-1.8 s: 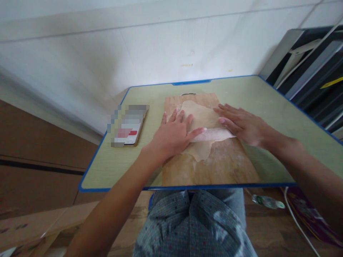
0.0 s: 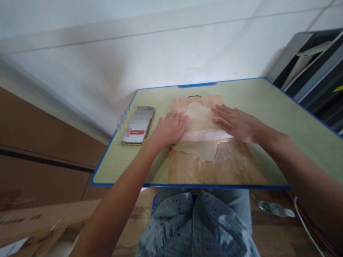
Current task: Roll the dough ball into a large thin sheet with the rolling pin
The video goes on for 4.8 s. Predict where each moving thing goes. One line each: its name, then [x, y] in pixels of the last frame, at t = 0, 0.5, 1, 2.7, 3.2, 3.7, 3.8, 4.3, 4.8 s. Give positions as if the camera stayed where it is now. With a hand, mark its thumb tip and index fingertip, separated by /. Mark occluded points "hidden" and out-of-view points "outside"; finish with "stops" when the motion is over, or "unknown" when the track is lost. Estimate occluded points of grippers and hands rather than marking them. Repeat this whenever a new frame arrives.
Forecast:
wooden rolling pin: [204, 136] [206, 147] [210, 153] [264, 67] [237, 75] [238, 74] [240, 73] [284, 62] [266, 69]
flattened dough sheet: [199, 128] [201, 129] [201, 124] hidden [200, 130] [202, 128] [204, 126] [222, 98] [198, 144]
left hand: [187, 125]/[188, 120] [192, 137]/[196, 120] [199, 154]/[202, 133] unknown
right hand: [216, 123]/[210, 111] [224, 140]/[216, 125] [228, 151]/[217, 135] [250, 93]/[254, 98] [235, 103]/[241, 103] [235, 102]/[241, 102] [237, 101]/[243, 102] [265, 86]/[265, 96] [254, 89]/[257, 98]

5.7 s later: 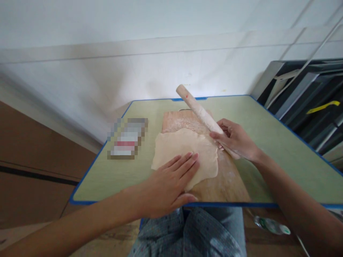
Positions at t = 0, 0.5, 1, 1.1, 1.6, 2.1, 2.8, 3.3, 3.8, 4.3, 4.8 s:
wooden rolling pin: [206, 118] [191, 152] [191, 159] [191, 162] [188, 172] [185, 182] [188, 186] [196, 158] [197, 159] [196, 171] [191, 186]
flattened dough sheet: [185, 152] [188, 161] [189, 159] [190, 156] [187, 155] [186, 155] [186, 157] [190, 160] [192, 161] [192, 159] [187, 159]
left hand: [197, 199]/[200, 166] [188, 138]/[188, 132] [180, 142]/[184, 132] [179, 147]/[183, 135] [172, 167]/[179, 148] [167, 186]/[174, 160] [160, 198]/[172, 168] [196, 136]/[197, 130] [197, 137]/[194, 127] [185, 154]/[185, 140] [173, 183]/[176, 157]
right hand: [209, 135]/[215, 134] [210, 165]/[211, 154] [219, 164]/[212, 147] [218, 165]/[214, 149] [218, 180]/[215, 162] [221, 197]/[213, 172] [221, 199]/[212, 174] [218, 169]/[216, 156] [223, 166]/[220, 155] [224, 181]/[217, 163] [230, 211]/[217, 182]

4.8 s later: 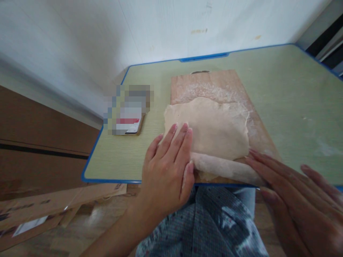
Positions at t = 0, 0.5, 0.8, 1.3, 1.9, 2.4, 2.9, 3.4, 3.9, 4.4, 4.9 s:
wooden rolling pin: [213, 165] [214, 178] [213, 182] [214, 160] [211, 139] [211, 127] [210, 123] [213, 133] [214, 144] [214, 140] [209, 120]
flattened dough sheet: [209, 133] [208, 135] [208, 135] [211, 133] [212, 126] [213, 119] [210, 115] [212, 121] [212, 125] [213, 126] [207, 116]
left hand: [191, 163]/[192, 132] [186, 193]/[189, 156] [183, 200]/[189, 165] [200, 163]/[192, 132] [208, 121]/[202, 113] [204, 99]/[203, 110] [201, 89]/[203, 103] [207, 112]/[203, 105] [210, 138]/[202, 116] [209, 132]/[200, 113] [193, 83]/[191, 103]
right hand: [262, 192]/[249, 161] [268, 212]/[256, 182] [268, 214]/[259, 187] [246, 175]/[244, 147] [238, 142]/[235, 117] [249, 117]/[238, 101] [243, 103]/[229, 99] [248, 120]/[230, 106] [254, 142]/[236, 123] [253, 133]/[238, 117] [245, 94]/[235, 96]

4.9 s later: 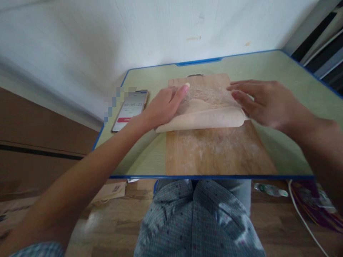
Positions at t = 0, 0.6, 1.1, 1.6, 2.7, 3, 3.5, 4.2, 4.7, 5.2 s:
wooden rolling pin: [203, 119] [206, 128] [208, 142] [212, 152] [213, 168] [208, 165] [210, 164] [236, 86] [219, 64] [225, 54]
flattened dough sheet: [202, 115] [205, 121] [204, 124] [205, 129] [205, 135] stops
left hand: [187, 85]/[186, 103] [198, 101]/[197, 109] [218, 161]/[201, 116] [224, 194]/[199, 130] [213, 192]/[200, 146] [169, 189]/[182, 180] [195, 180]/[197, 166] [165, 171]/[167, 149] [153, 134]/[162, 136] [176, 113]/[171, 121]
right hand: [234, 95]/[226, 97] [234, 108]/[222, 102] [249, 137]/[236, 120] [256, 163]/[243, 135] [252, 183]/[248, 164] [262, 185]/[256, 175] [281, 196]/[267, 183] [256, 127]/[267, 125] [222, 96]/[225, 95] [226, 95]/[229, 93]

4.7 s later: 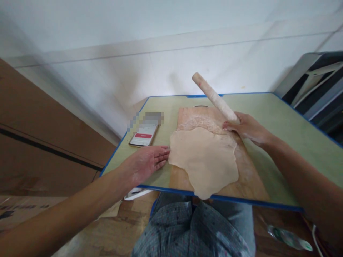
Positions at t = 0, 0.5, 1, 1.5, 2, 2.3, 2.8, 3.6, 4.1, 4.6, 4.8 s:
wooden rolling pin: [219, 102] [223, 97] [253, 90] [252, 91] [224, 90] [202, 129] [204, 127] [205, 125] [207, 128] [205, 132] [206, 133]
flattened dough sheet: [204, 158] [205, 156] [217, 134] [201, 141] [202, 137] [201, 139] [203, 140] [204, 145] stops
left hand: [164, 149]/[171, 152] [183, 135]/[179, 141] [216, 103]/[204, 109] [213, 138]/[214, 124] [227, 187]/[226, 153] [223, 202]/[226, 163] [195, 121]/[193, 115] [197, 116]/[197, 109] [198, 121]/[198, 116] [201, 137]/[196, 122] [203, 145]/[194, 129]
right hand: [221, 125]/[224, 124] [225, 124]/[228, 123] [237, 116]/[243, 115] [238, 117]/[245, 116] [230, 117]/[236, 118] [221, 133]/[226, 129] [229, 119]/[222, 118] [222, 116]/[216, 112] [224, 119]/[214, 114] [226, 127]/[214, 120] [227, 132]/[215, 121]

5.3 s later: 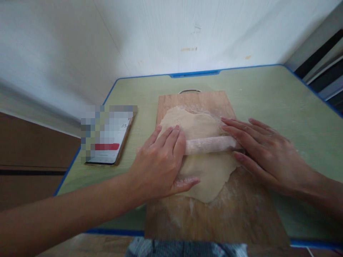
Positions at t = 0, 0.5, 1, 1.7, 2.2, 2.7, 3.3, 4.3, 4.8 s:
wooden rolling pin: [201, 146] [201, 153] [202, 164] [194, 163] [208, 155] [203, 176] [208, 194] [215, 217] [211, 203]
left hand: [201, 179]/[185, 136] [210, 206]/[189, 145] [213, 228]/[194, 163] [176, 179]/[167, 165] [190, 166]/[194, 139] [207, 227]/[189, 156] outside/[189, 178] outside/[194, 212] outside/[193, 188]
right hand: [233, 155]/[219, 130] [237, 171]/[228, 138] [239, 186]/[235, 150] [232, 160]/[218, 145] [214, 126]/[206, 111] [226, 147]/[210, 124] [238, 166]/[219, 142] [259, 197]/[233, 169] [246, 180]/[224, 153]

